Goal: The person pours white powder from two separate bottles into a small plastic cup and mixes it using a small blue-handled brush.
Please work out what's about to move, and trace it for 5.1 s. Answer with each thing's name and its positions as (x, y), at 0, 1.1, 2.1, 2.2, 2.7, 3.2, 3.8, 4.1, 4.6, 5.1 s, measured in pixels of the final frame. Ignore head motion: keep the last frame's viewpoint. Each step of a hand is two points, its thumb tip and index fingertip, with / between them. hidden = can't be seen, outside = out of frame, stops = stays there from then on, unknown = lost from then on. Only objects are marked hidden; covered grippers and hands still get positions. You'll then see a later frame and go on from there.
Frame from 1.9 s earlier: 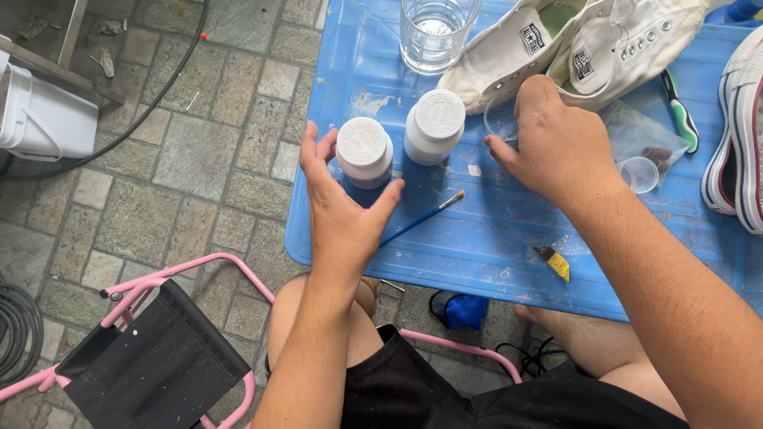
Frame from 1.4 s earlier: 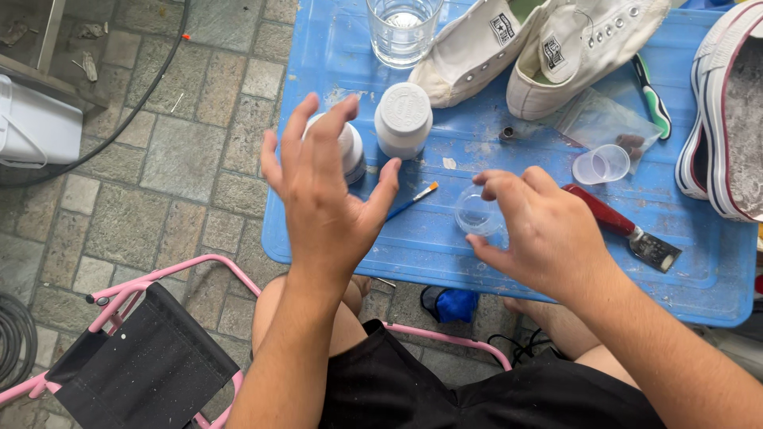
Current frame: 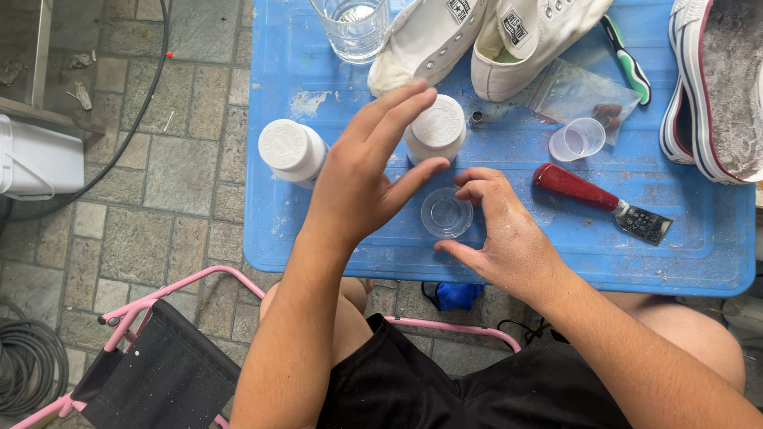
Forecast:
white plastic bottle with dark label: (297, 156) (490, 225) (506, 221) (508, 215) (538, 232) (515, 213) (477, 259) (504, 223) (511, 184) (533, 175)
white screw cap: (284, 144) (450, 221) (464, 208) (466, 202) (486, 222) (465, 198) (461, 196) (459, 195) (455, 194) (346, 157)
left hand: (445, 164)/(433, 90) (473, 282)/(479, 173) (506, 191)/(465, 189) (518, 196)/(468, 177) (524, 230)/(491, 192) (500, 184)/(468, 170) (474, 177)/(468, 163) (482, 171)/(449, 159) (491, 200)/(462, 164) (363, 166)/(343, 139)
right hand: (439, 248)/(461, 191) (465, 277)/(482, 168) (476, 268)/(496, 183) (472, 258)/(499, 170) (534, 271)/(480, 210) (478, 259)/(497, 175) (451, 300)/(442, 247) (443, 240)/(491, 174) (494, 229)/(514, 154) (495, 238)/(553, 158)

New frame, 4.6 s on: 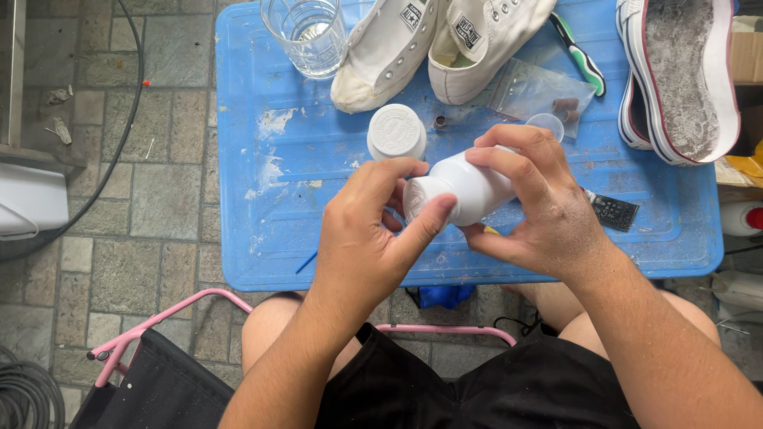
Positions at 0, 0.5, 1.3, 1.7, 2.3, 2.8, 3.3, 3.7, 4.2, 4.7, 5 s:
white plastic bottle with dark label: (470, 187) (488, 178) (455, 177) (453, 184) (454, 182) (455, 181) (465, 183) (477, 178) (473, 178) (446, 228) (452, 226)
white screw cap: (418, 200) (319, 171) (324, 170) (324, 170) (324, 170) (324, 170) (324, 170) (324, 170) (324, 172) (394, 182) (415, 210)
left hand: (453, 204)/(424, 170) (335, 178)/(315, 153) (414, 257)/(393, 188) (422, 249)/(406, 182) (424, 248)/(408, 182) (422, 249)/(408, 181) (422, 249)/(404, 185) (405, 248)/(401, 183) (344, 194)/(325, 146) (391, 222)/(356, 177) (421, 249)/(412, 181)
right hand: (466, 230)/(473, 157) (467, 239)/(507, 158) (465, 212)/(434, 191) (459, 215)/(429, 199) (454, 215)/(428, 197) (459, 216)/(431, 197) (465, 224)/(457, 169) (465, 223)/(491, 146) (465, 223)/(483, 141) (443, 271)/(447, 188) (420, 259)/(456, 189)

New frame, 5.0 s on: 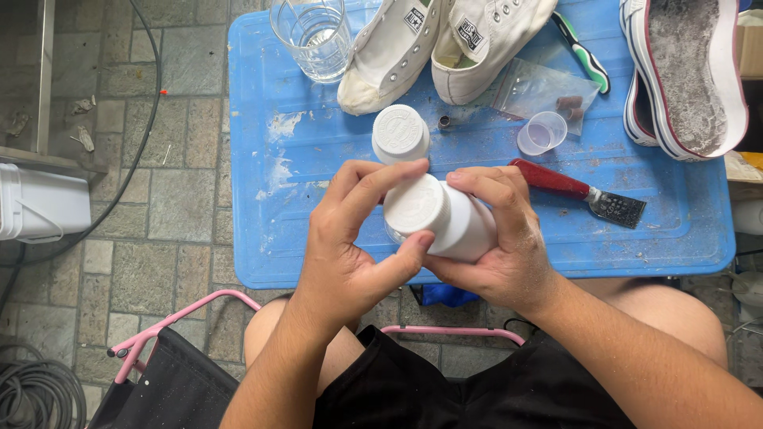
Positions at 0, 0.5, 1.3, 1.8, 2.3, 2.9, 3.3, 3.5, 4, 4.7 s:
white plastic bottle with dark label: (453, 222) (454, 219) (437, 221) (300, 150) (286, 138) (280, 142) stops
white screw cap: (415, 205) (410, 208) (416, 208) (270, 131) (264, 128) (257, 130) stops
small yellow-handled blade: (479, 229) (479, 229) (479, 229) (479, 229) hidden hidden hidden (479, 225) (449, 203) (393, 217)
left hand: (421, 243)/(412, 176) (444, 255)/(407, 198) (425, 260)/(375, 149) (320, 164)/(262, 114) (309, 151)/(226, 103) (381, 224)/(382, 179) (369, 188)/(362, 167) (405, 234)/(389, 181) (399, 250)/(408, 186) (399, 254)/(413, 188)
right hand: (422, 255)/(456, 185) (417, 260)/(452, 181) (435, 280)/(446, 177) (426, 235)/(443, 173) (407, 246)/(413, 191) (417, 238)/(419, 188) (428, 244)/(430, 175) (484, 236)/(495, 215) (457, 216)/(451, 202) (416, 222)/(404, 207)

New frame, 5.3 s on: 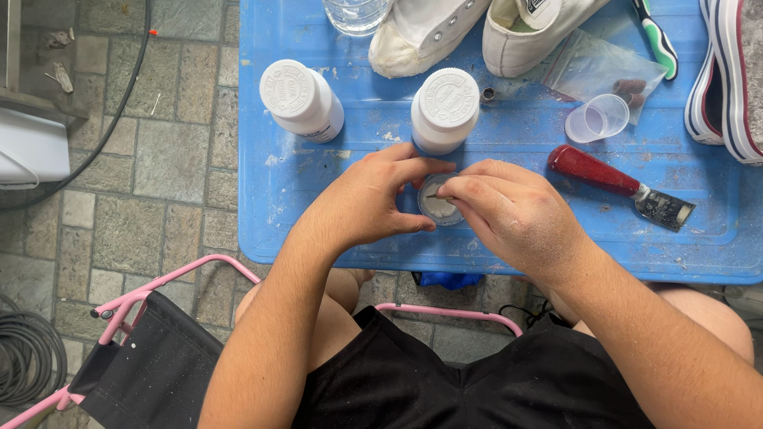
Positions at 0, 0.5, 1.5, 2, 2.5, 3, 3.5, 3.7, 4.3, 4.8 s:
white plastic bottle with red label: (444, 116) (444, 116) (444, 116) (444, 116) (494, 154) (513, 193) (511, 208) (483, 234) (485, 240) (511, 166)
white screw cap: (449, 98) (449, 98) (449, 98) (449, 98) (468, 149) (490, 167) (486, 181) (457, 165) (463, 176) (490, 147)
small yellow-handled blade: (445, 197) (441, 200) (498, 185) (510, 182) stops
left hand: (432, 236)/(454, 167) (431, 234)/(453, 166) (423, 233)/(444, 160) (471, 136)/(447, 47) (548, 170)/(515, 100) (545, 167)/(513, 138) (541, 173)/(498, 158) (556, 168)/(547, 128) (565, 139)/(543, 110) (473, 194)/(523, 141)
right hand: (451, 202)/(448, 187) (449, 206)/(443, 191) (501, 189)/(501, 162) (500, 172)/(513, 121) (469, 200)/(486, 112) (482, 235)/(481, 178) (491, 246)/(471, 167) (508, 238)/(465, 219) (469, 266)/(466, 223) (491, 206)/(507, 110)

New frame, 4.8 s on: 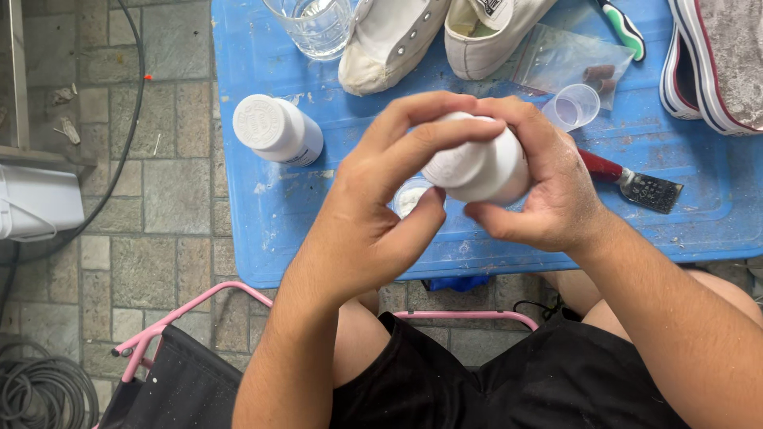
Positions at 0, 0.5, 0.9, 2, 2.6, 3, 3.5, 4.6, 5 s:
white plastic bottle with red label: (489, 166) (465, 156) (463, 149) (457, 153) (456, 156) stops
white screw cap: (457, 153) (384, 151) (363, 187) (370, 185) (370, 185) (369, 185) (370, 185) (349, 169) (371, 148)
left hand: (439, 203)/(477, 148) (374, 134)/(401, 128) (360, 146)/(389, 167) (366, 141)/(385, 172) (367, 140)/(386, 172) (369, 141)/(385, 172) (368, 142)/(384, 173) (326, 152)/(372, 146) (391, 159)/(370, 101)
right hand: (470, 209)/(470, 114) (463, 199)/(462, 128) (468, 188)/(445, 141) (460, 182)/(431, 162) (451, 190)/(428, 161) (451, 191)/(428, 159) (452, 190)/(430, 166) (462, 201)/(447, 141) (451, 198)/(456, 125)

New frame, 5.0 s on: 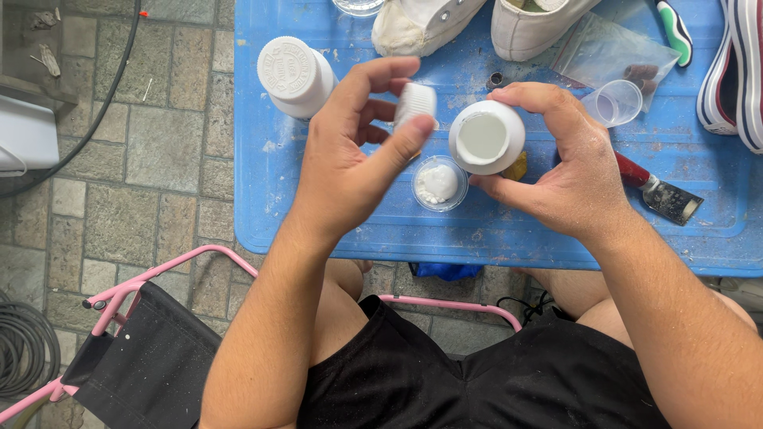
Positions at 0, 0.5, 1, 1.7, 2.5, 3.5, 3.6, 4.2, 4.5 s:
white plastic bottle with red label: (489, 138) (494, 124) (494, 116) (450, 82) stops
white screw cap: (415, 110) (468, 121) (494, 105) (459, 59) stops
small blue-handled brush: (408, 155) (408, 155) (408, 155) (388, 174) (521, 197) (490, 193) (501, 185) (493, 190) (505, 180)
left hand: (432, 125)/(416, 60) (516, 145)/(454, 99) (497, 135)/(499, 72) (389, 194)/(366, 175) (443, 188)/(417, 174) (448, 220)/(426, 161) stops
right hand: (476, 180)/(498, 101) (473, 165)/(512, 93) (482, 154)/(508, 75) (440, 119)/(490, 43) (527, 217)/(517, 195) (474, 193)/(472, 194) (485, 177)/(485, 184) (478, 179)/(480, 184) (482, 168)/(484, 176)

